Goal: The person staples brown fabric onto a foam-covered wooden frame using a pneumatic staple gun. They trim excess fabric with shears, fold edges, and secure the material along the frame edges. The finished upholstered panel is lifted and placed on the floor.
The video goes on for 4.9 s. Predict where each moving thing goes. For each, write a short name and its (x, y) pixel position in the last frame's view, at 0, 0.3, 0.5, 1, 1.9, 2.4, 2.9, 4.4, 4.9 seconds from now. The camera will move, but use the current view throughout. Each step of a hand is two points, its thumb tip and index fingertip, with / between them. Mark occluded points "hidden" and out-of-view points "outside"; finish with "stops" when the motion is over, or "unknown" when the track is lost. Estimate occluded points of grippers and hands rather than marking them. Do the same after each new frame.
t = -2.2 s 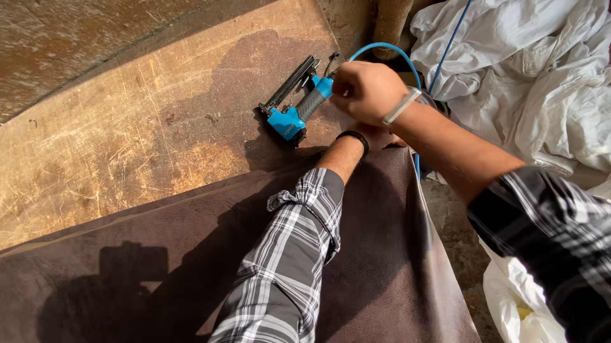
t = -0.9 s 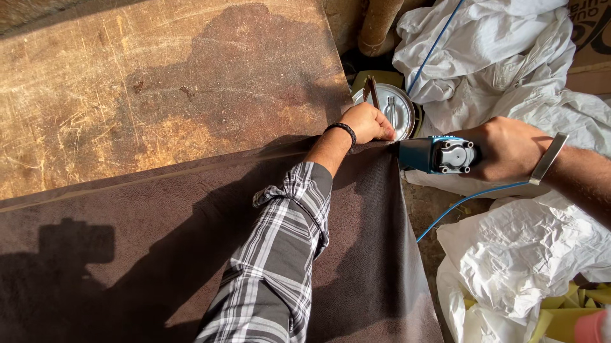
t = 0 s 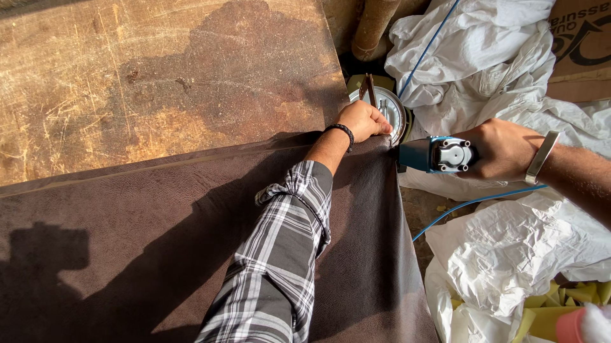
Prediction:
blue pneumatic staple gun: (445, 155) (446, 156) (443, 156) (437, 131) (397, 123) (401, 123) (379, 125) (393, 120) (527, 210)
brown leather-like fabric: (200, 248) (201, 247) (199, 251) (185, 288) (182, 290) (181, 286) (184, 290) (184, 276) (174, 272)
left hand: (391, 130)/(387, 127) (394, 132)/(390, 128) (390, 134)/(392, 129) (353, 135)/(342, 135) (333, 153)/(333, 149) (325, 162)/(314, 154) (325, 159)/(311, 153) (265, 147)/(265, 143) (285, 132)/(286, 127)
right hand: (454, 174)/(454, 155) (455, 178)/(457, 159) (451, 181)/(452, 154) (438, 159)/(447, 146) (378, 135)/(390, 140) (374, 134)/(385, 141) (359, 136)/(370, 144) (369, 135)/(382, 138) (499, 216)/(506, 221)

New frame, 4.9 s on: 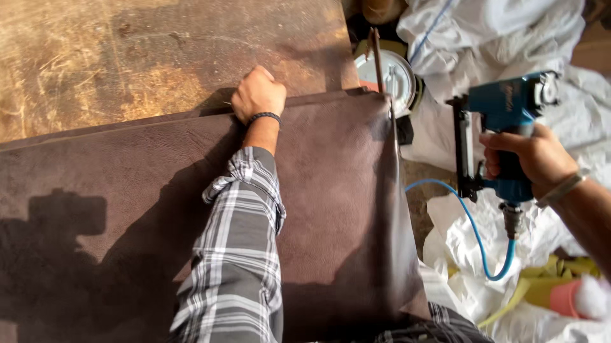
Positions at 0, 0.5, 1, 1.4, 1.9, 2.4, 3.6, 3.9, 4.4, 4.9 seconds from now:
blue pneumatic staple gun: (503, 129) (451, 332) (262, 329) (267, 312) (272, 293) (286, 310) stops
brown leather-like fabric: (177, 233) (184, 255) (184, 255) (184, 255) (245, 180) (245, 180) (254, 178) (247, 177) (250, 180) (254, 182)
left hand: (269, 86)/(270, 81) (343, 217)/(349, 205) (318, 281)/(324, 271) (365, 289)/(377, 282) (389, 256)/(401, 248) (393, 253)/(396, 249) (391, 263)/(387, 257) (391, 261)/(390, 253) (395, 264)/(394, 259) (393, 262)/(394, 256)
right hand: (479, 140)/(486, 145) outside outside/(270, 334) outside/(269, 322) (281, 326)/(277, 309) (357, 295)/(370, 287) (388, 276)/(395, 274) (387, 270)/(394, 273) (389, 274)/(398, 268) (389, 275)/(398, 280)

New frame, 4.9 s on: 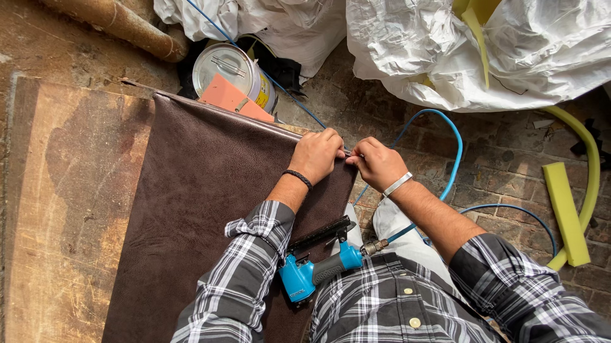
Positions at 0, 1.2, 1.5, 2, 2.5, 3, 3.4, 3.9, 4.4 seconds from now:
blue pneumatic staple gun: (320, 262) (315, 267) (369, 199) (343, 180) (342, 174) (330, 167) (327, 170) (329, 164) (316, 159)
brown leather-like fabric: (205, 219) (178, 242) (183, 240) (193, 203) (194, 194) (175, 193) (178, 184) (187, 176) (190, 174)
left hand: (343, 153)/(338, 149) (330, 163)/(328, 162) (319, 156)/(318, 157) (323, 140)/(324, 144) (323, 132)/(325, 136) (296, 130)/(294, 126) (289, 133)/(283, 131) (303, 128)/(301, 124) (299, 121)/(301, 119)
right hand: (349, 162)/(359, 158) (334, 287)/(314, 250) (352, 213)/(350, 202) (328, 192)/(330, 173) (323, 183)/(324, 170) (309, 174)/(311, 167) (310, 174)/(311, 161) (311, 173)/(312, 163) (296, 166)/(302, 157)

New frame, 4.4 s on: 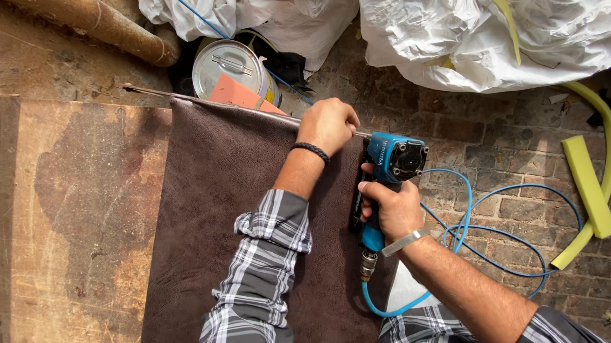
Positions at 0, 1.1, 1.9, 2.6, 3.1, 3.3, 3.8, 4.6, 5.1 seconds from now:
blue pneumatic staple gun: (386, 176) (346, 172) (328, 173) (322, 173) (316, 176) (311, 178) (310, 174) (286, 169) (267, 164)
brown leather-like fabric: (229, 210) (210, 233) (260, 248) (262, 248) (275, 254) (279, 254) (281, 257) (266, 256) (267, 260)
left hand: (350, 130)/(350, 126) (322, 131)/(323, 129) (275, 115)/(265, 117) (282, 135)/(276, 133) (286, 128)/(287, 125) (285, 124)/(291, 122) (286, 128)/(289, 127) (270, 127)/(263, 123) (259, 125)/(255, 119)
right hand: (364, 188)/(364, 175) (329, 179)/(326, 170) (308, 182)/(307, 168) (303, 185)/(303, 173) (295, 187)/(295, 173) (292, 190)/(293, 173) (289, 184)/(291, 172) (268, 178)/(269, 164) (248, 175)/(251, 166)

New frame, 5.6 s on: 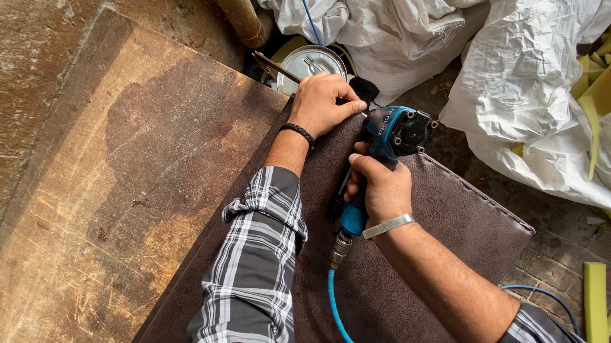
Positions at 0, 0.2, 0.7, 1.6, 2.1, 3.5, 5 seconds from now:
blue pneumatic staple gun: (382, 152) (381, 148) (378, 134) (375, 151) (560, 262) outside outside
brown leather-like fabric: (315, 248) (315, 244) (318, 243) (340, 239) (219, 247) stops
left hand: (364, 103)/(355, 102) (350, 89)/(361, 81) (343, 78)/(364, 73) (326, 92)/(339, 77) (377, 130)/(340, 100) outside outside
right hand: (355, 156)/(357, 149) (354, 152)/(355, 146) (350, 137)/(350, 133) (352, 162)/(365, 160) (540, 298)/(546, 269) outside outside

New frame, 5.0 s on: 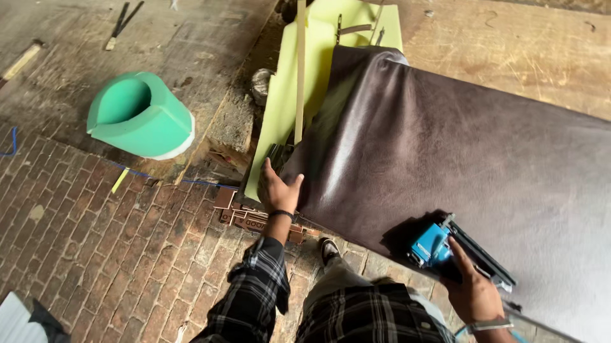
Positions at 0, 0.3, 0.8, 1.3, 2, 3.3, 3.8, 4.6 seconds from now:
brown leather-like fabric: (458, 167) (453, 173) (423, 161) (423, 161) (423, 161) (410, 171) (408, 170) (426, 157)
large brass-handled shears: (284, 155) (284, 155) (284, 155) (283, 139) (265, 165) (285, 234) (286, 224) (302, 159)
left hand: (300, 177)/(275, 163) (285, 179)/(284, 178) (275, 161)/(272, 151) (287, 154)/(287, 141) (271, 174)/(267, 167) (282, 167)/(279, 171) (285, 163)/(278, 163) (283, 162)/(277, 162)
right hand: (441, 282)/(454, 242) (428, 277)/(442, 244) (379, 259)/(390, 249) (286, 233)/(291, 224) (276, 225)/(282, 214) (258, 260)/(269, 266) (259, 240)/(271, 245) (282, 172)/(283, 184)

